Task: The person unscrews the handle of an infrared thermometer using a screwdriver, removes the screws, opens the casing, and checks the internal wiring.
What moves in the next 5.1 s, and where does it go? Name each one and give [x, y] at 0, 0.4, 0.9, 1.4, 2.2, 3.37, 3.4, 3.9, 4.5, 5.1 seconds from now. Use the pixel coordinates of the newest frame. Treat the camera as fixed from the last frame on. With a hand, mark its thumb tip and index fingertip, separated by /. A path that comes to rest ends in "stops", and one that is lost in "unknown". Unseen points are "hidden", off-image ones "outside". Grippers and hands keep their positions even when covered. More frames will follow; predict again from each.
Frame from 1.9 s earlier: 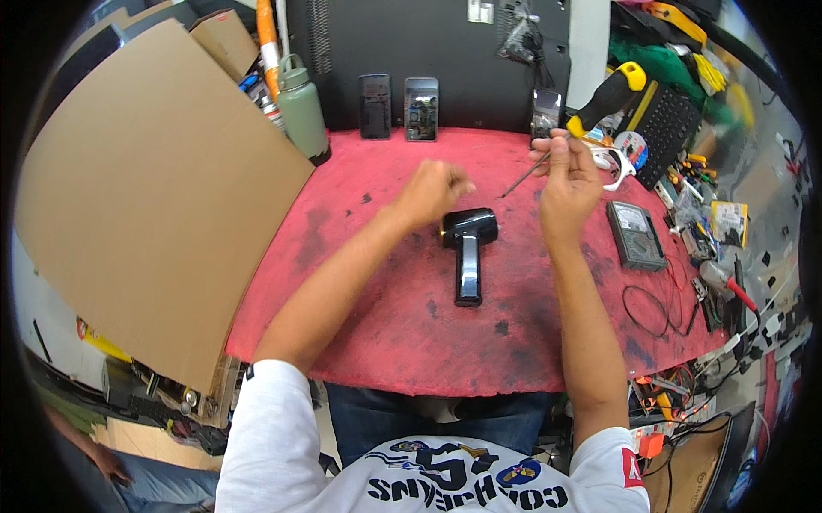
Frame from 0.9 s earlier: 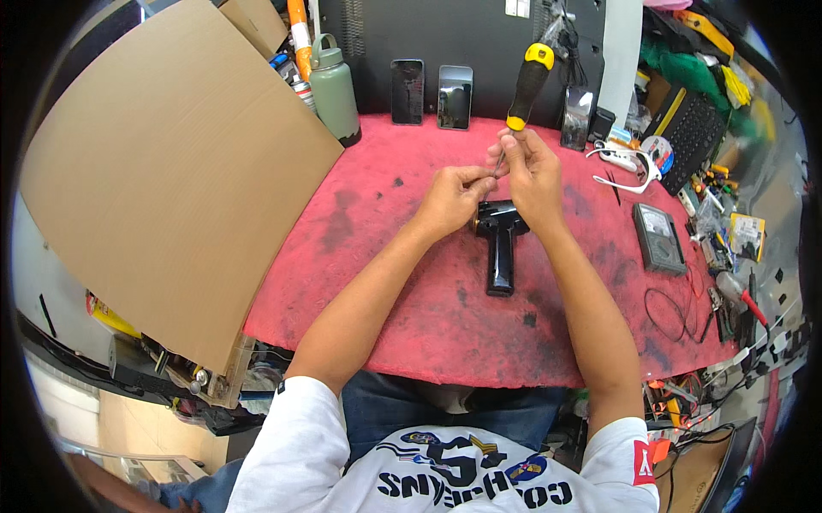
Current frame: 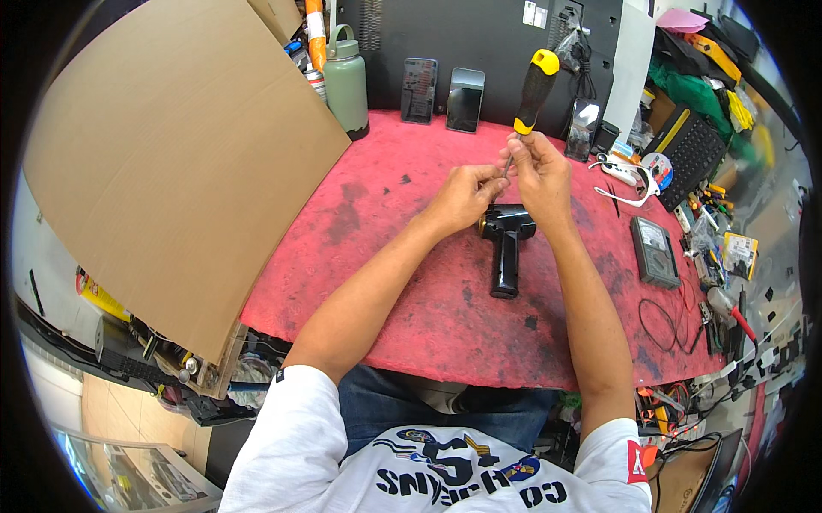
black infrared thermometer with gold tip: [506, 239] [506, 239] [508, 237] [512, 244] [510, 252] [515, 254] stops
yellow and black screwdriver: [524, 124] [520, 121] [559, 111] [556, 122] [526, 136] [529, 144] [528, 144] [533, 143] stops
left hand: [502, 183]/[502, 187] [501, 182]/[499, 186] [492, 227]/[496, 202] [492, 248]/[492, 222] [494, 248]/[496, 221] [515, 234]/[505, 195] [514, 242]/[505, 194] [499, 251]/[500, 195] [499, 253]/[502, 196] [503, 253]/[502, 212]
right hand: [512, 142]/[506, 143] [509, 139]/[505, 141] [545, 125]/[536, 127] [546, 136]/[537, 139] [517, 154]/[510, 155] [524, 97]/[533, 87] [527, 100]/[536, 88] [534, 86]/[530, 72] [529, 83]/[530, 75] [530, 86]/[526, 70]

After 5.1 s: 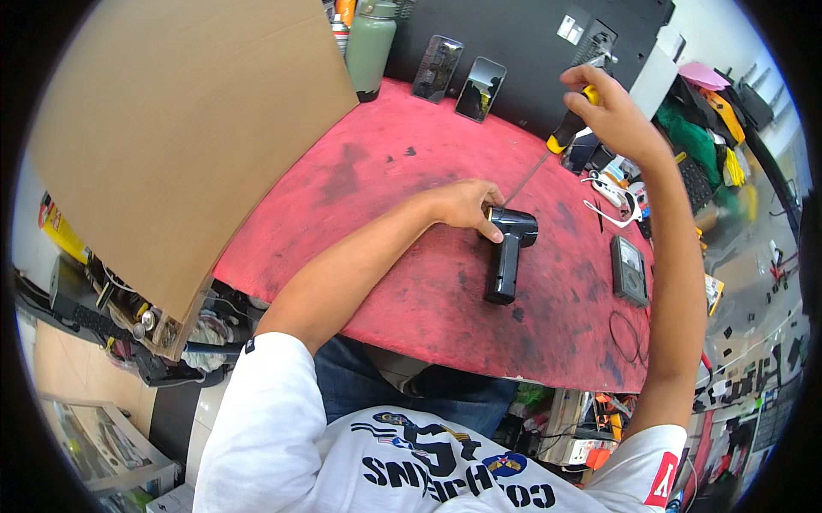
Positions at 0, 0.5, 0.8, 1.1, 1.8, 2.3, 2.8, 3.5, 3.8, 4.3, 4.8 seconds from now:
yellow and black screwdriver: [556, 144] [557, 140] [562, 144] [542, 136] [546, 142] [540, 135] [541, 136] [551, 138] [556, 141] [587, 141] [635, 183]
left hand: [493, 242]/[497, 203] [493, 238]/[495, 201] [497, 242]/[500, 205] [484, 240]/[488, 203] [500, 194]/[501, 195] [514, 172]/[514, 172] [514, 177]/[512, 174] [493, 230]/[487, 209] [492, 231]/[491, 203] [502, 200]/[500, 192] [503, 141]/[493, 137]
right hand: [567, 94]/[564, 78] [574, 91]/[572, 91] [571, 94]/[578, 95] [552, 87]/[556, 84] [567, 93]/[564, 89] [557, 85]/[562, 80] [552, 88]/[562, 72] [532, 145]/[533, 150] [542, 150]/[532, 146] [573, 145]/[560, 139] [621, 182]/[610, 179]

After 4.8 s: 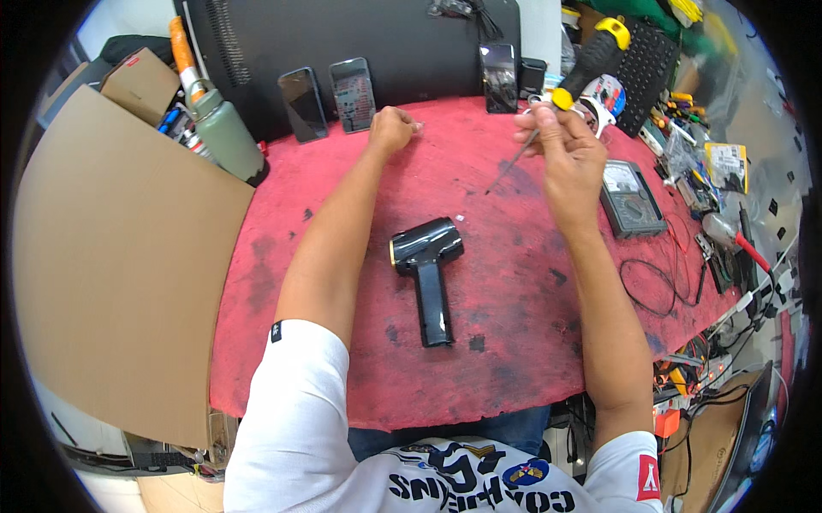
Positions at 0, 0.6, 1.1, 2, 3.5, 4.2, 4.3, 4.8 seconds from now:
black infrared thermometer with gold tip: [428, 265] [434, 268] [438, 284] [438, 285] [449, 291] stops
yellow and black screwdriver: [563, 97] [489, 103] [465, 110] [447, 127] [440, 127] [454, 127] stops
left hand: [420, 126]/[408, 127] [452, 241]/[435, 219] [458, 265]/[442, 226] [447, 211]/[446, 214] [447, 204]/[440, 212] [455, 208]/[450, 213] stops
right hand: [542, 108]/[527, 112] [475, 118]/[460, 124] [452, 132]/[439, 137] [428, 149]/[440, 137] [408, 61]/[418, 54] [422, 55]/[427, 37] [411, 54]/[415, 36] [413, 50]/[420, 42]

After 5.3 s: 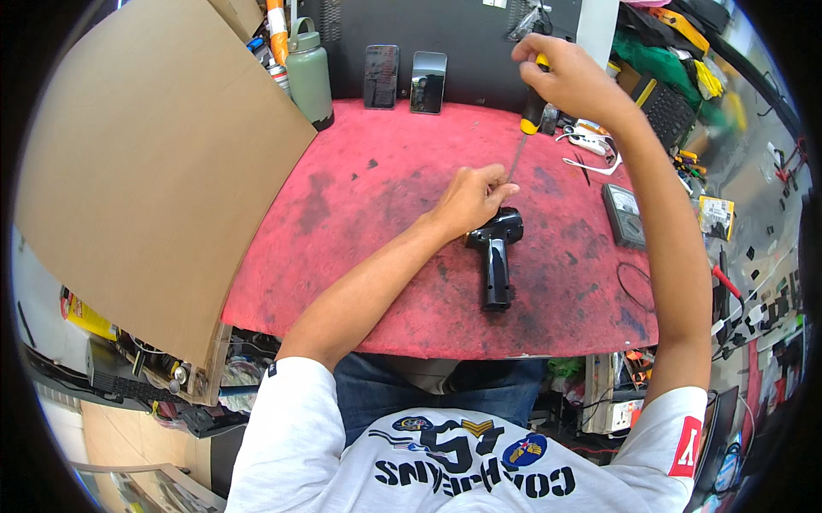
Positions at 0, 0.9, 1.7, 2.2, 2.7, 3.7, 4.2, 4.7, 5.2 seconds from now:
black infrared thermometer with gold tip: [496, 246] [495, 245] [473, 247] [483, 248] [486, 249] [460, 255] [479, 242] [479, 190] [471, 191]
yellow and black screwdriver: [529, 126] [526, 123] [518, 120] [536, 128] [560, 118] [536, 171] [539, 181] stops
left hand: [515, 187]/[498, 191] [509, 189]/[499, 191] [498, 195]/[492, 191] [504, 239]/[489, 197] [505, 235]/[491, 197] [468, 125]/[455, 124] [463, 255]/[473, 207] [482, 217]/[483, 180] [476, 215]/[475, 175]
right hand: [522, 69]/[525, 55] [519, 68]/[529, 54] [500, 151]/[506, 152] [511, 153]/[512, 155] [538, 140]/[527, 137] [542, 187]/[543, 188] [514, 250]/[496, 214] [506, 198]/[514, 144] [494, 199]/[503, 153]

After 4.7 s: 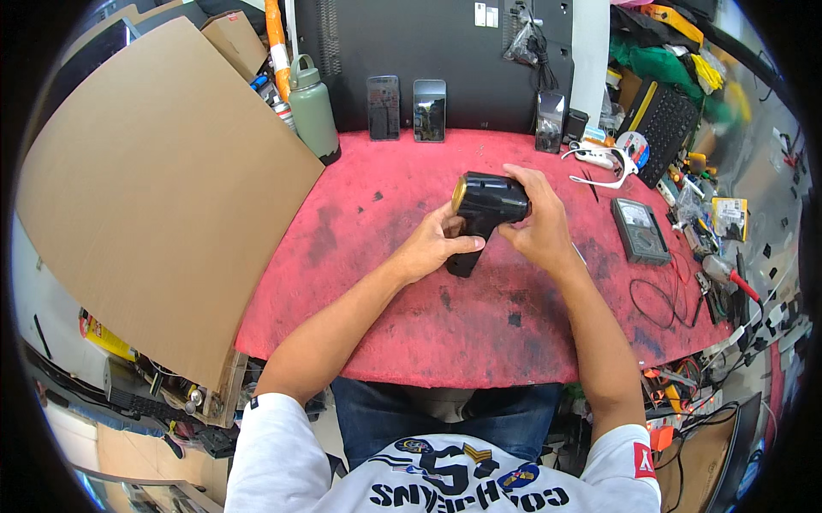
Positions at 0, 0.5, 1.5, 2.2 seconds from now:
black infrared thermometer with gold tip: [483, 215] [475, 217] [473, 213] [443, 204]
left hand: [483, 244]/[484, 206] [476, 242]/[474, 202] [463, 215]/[468, 198] [431, 190]/[443, 194]
right hand: [506, 223]/[509, 168] [495, 225]/[500, 178] [493, 214]/[498, 188] [473, 220]/[472, 198]

